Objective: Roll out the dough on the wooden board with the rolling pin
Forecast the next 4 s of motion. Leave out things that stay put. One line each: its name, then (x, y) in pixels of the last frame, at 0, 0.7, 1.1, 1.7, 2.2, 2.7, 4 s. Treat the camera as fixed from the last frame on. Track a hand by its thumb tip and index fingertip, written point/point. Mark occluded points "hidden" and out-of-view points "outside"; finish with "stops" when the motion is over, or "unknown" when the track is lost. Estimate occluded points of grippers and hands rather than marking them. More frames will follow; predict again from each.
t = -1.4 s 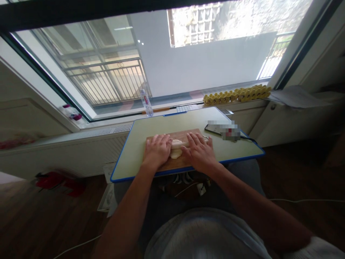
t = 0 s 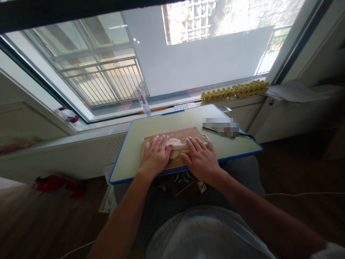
wooden rolling pin: (179, 147) (177, 140) (181, 148) (179, 143) (179, 142) (179, 141) (179, 150)
left hand: (171, 145)/(169, 137) (172, 134)/(171, 130) (172, 153)/(168, 140) (175, 143)/(170, 135) (173, 141)/(169, 134) (173, 139)/(171, 134) (174, 165)/(170, 149)
right hand: (182, 152)/(186, 139) (179, 136)/(183, 132) (184, 159)/(188, 143) (183, 145)/(187, 136) (183, 141)/(186, 133) (181, 139)/(185, 133) (187, 158)/(189, 143)

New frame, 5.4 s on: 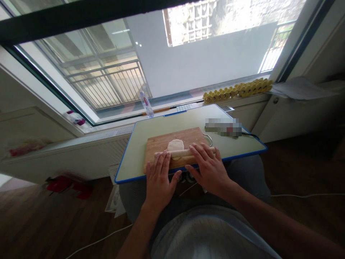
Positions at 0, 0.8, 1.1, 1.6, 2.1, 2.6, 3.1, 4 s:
wooden rolling pin: (182, 153) (181, 151) (180, 144) (181, 144) (181, 144) (180, 141) (181, 145) (181, 144)
left hand: (178, 171)/(170, 153) (176, 167)/(169, 151) (175, 148)/(169, 139) (175, 148)/(170, 139) (174, 147)/(169, 138) (175, 140)/(170, 134) (175, 153)/(170, 142) (176, 152)/(171, 140)
right hand: (188, 164)/(190, 148) (187, 156)/(188, 142) (185, 144)/(187, 134) (185, 143)/(188, 134) (185, 145)/(189, 133) (183, 137)/(187, 129) (186, 156)/(186, 142) (187, 153)/(188, 139)

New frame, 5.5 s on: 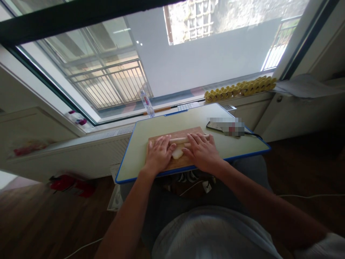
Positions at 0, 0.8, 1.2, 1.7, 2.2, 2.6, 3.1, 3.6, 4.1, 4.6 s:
wooden rolling pin: (183, 140) (183, 145) (181, 141) (181, 144) (181, 146) (181, 144) (184, 151) (185, 149) (183, 144) (184, 149)
left hand: (174, 145)/(171, 137) (173, 155)/(170, 143) (172, 147)/(171, 141) (173, 139)/(172, 134) (173, 143)/(171, 137) (174, 140)/(174, 136) (174, 153)/(173, 143) (174, 151)/(172, 142) (173, 140)/(173, 136) (173, 147)/(171, 139)
right hand: (184, 147)/(187, 135) (187, 158)/(189, 143) (184, 143)/(186, 137) (186, 139)/(188, 133) (185, 145)/(189, 135) (186, 144)/(188, 134) (188, 160)/(191, 143) (186, 159)/(190, 142) (183, 144)/(187, 133) (186, 158)/(189, 142)

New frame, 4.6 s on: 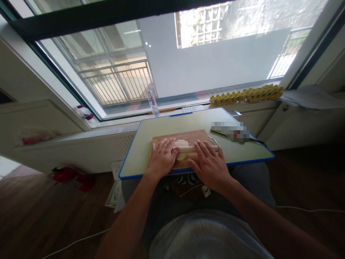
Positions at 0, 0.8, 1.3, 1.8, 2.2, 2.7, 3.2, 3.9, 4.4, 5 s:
wooden rolling pin: (188, 150) (187, 144) (187, 146) (185, 140) (188, 150) (191, 150) (203, 140) (196, 136) (184, 146) (181, 141)
left hand: (177, 147)/(175, 139) (178, 139)/(177, 137) (178, 141)/(177, 136) (178, 134)/(179, 132) (174, 158)/(173, 146) (177, 133)/(177, 131) (183, 144)/(180, 141) (175, 147)/(172, 137) (165, 143)/(166, 138) (177, 142)/(173, 136)
right hand: (190, 159)/(194, 143) (188, 144)/(193, 135) (189, 148)/(194, 137) (187, 141)/(192, 133) (193, 165)/(193, 149) (206, 152)/(204, 148) (215, 146)/(215, 143) (206, 144)/(207, 140) (191, 147)/(190, 143) (185, 137)/(189, 131)

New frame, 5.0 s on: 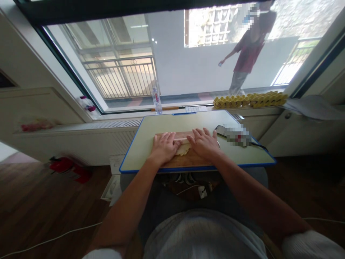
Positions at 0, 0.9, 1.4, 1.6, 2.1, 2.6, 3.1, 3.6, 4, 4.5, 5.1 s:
wooden rolling pin: (184, 140) (184, 142) (185, 146) (185, 140) (185, 148) (184, 141) (184, 147) (184, 143) (183, 145) (183, 144) (183, 142)
left hand: (180, 141)/(176, 134) (182, 142)/(177, 136) (183, 154)/(177, 141) (182, 141)/(177, 134) (183, 158)/(176, 144) (181, 141)/(175, 134) (181, 154)/(174, 141) (180, 149)/(172, 137) (180, 152)/(170, 139) (181, 152)/(170, 139) (180, 145)/(171, 135)
right hand: (189, 136)/(192, 130) (189, 139)/(193, 132) (192, 151)/(196, 139) (188, 138)/(192, 131) (193, 157)/(197, 143) (190, 139)/(194, 133) (192, 152)/(197, 139) (190, 147)/(195, 137) (191, 150)/(195, 138) (189, 150)/(195, 138) (188, 141)/(192, 132)

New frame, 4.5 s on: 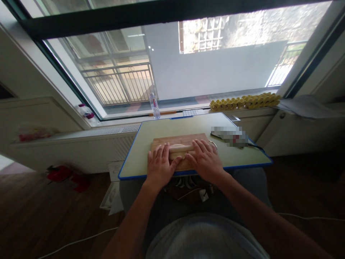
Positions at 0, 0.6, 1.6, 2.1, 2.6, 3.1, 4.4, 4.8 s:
wooden rolling pin: (181, 148) (180, 146) (180, 145) (181, 154) (179, 147) (180, 151) (184, 158) (180, 148)
left hand: (179, 156)/(168, 144) (177, 150)/(169, 139) (178, 147)/(169, 139) (180, 169)/(171, 152) (172, 135)/(171, 136) (173, 141)/(171, 138) (173, 152)/(172, 146) (173, 139)/(172, 137)
right hand: (187, 154)/(192, 142) (185, 145)/(189, 136) (184, 143)/(189, 135) (190, 167)/(195, 149) (187, 138)/(188, 137) (188, 143)/(191, 139) (192, 161)/(196, 148) (187, 142)/(190, 138)

